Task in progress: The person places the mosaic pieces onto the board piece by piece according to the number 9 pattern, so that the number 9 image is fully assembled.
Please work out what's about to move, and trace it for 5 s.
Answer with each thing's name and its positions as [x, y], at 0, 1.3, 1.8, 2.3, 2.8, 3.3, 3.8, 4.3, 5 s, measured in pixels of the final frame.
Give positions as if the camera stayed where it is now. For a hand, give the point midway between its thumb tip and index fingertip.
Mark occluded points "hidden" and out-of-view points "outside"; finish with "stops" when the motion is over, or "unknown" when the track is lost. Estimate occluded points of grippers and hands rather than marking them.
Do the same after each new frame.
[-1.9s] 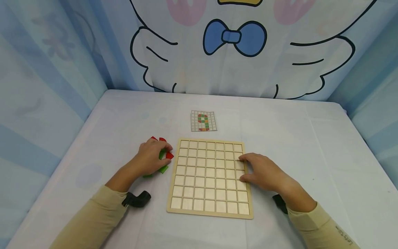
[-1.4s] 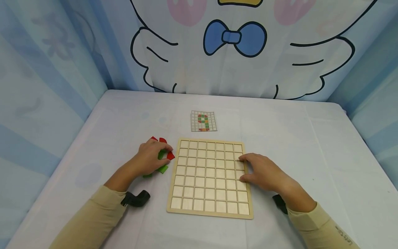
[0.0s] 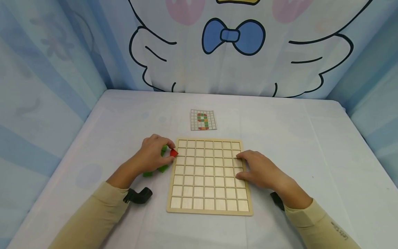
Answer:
red quarter-circle tile: [173, 153] [181, 150] [186, 151] [190, 151] [193, 150] [195, 150] stops
left hand: [176, 153] [183, 150] [188, 151] [192, 151] [195, 151] stops

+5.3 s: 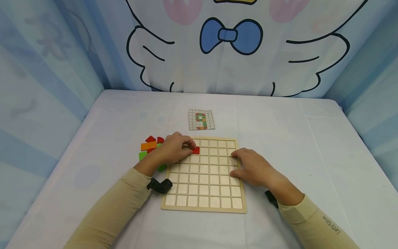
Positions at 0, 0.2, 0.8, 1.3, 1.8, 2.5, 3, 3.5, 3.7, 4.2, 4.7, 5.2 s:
green square tile: [162, 168] [162, 168] [162, 168] [162, 168] [162, 168] [162, 168] [162, 167] [163, 165] [163, 164] [164, 163] [163, 161] [166, 159]
left hand: [195, 149] [195, 149] [189, 149] [179, 150] [167, 154] [159, 161] [160, 163] [165, 164] [165, 164] [166, 163] [165, 160] [168, 158]

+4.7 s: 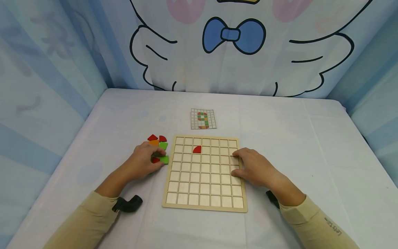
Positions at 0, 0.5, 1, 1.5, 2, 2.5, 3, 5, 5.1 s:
green square tile: [164, 160] [167, 157] [174, 156] [181, 156] [190, 155] [194, 154] [200, 153] [207, 150] [207, 150]
left hand: [167, 159] [170, 157] [176, 156] [184, 156] [192, 154] [196, 154] [203, 153] [209, 149] [209, 149]

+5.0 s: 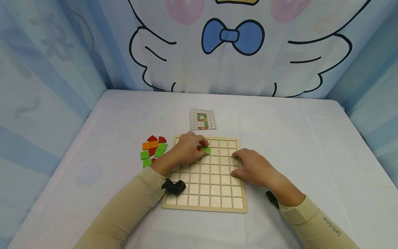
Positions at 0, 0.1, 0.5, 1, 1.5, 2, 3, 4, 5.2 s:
left hand: [209, 149] [209, 149] [208, 149] [208, 149] [207, 149] [207, 149] [208, 149] [200, 148] [173, 146]

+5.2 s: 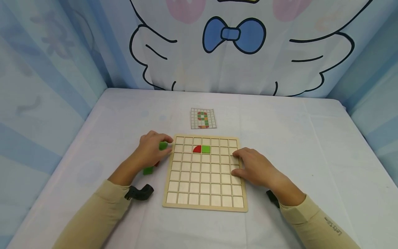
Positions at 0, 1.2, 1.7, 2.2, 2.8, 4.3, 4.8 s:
red quarter-circle tile: [157, 163] [157, 163] [157, 163] [156, 162] [158, 161] [164, 163] [165, 163]
left hand: [174, 145] [161, 151] [158, 154] [156, 158] [159, 160] [163, 162] [165, 163]

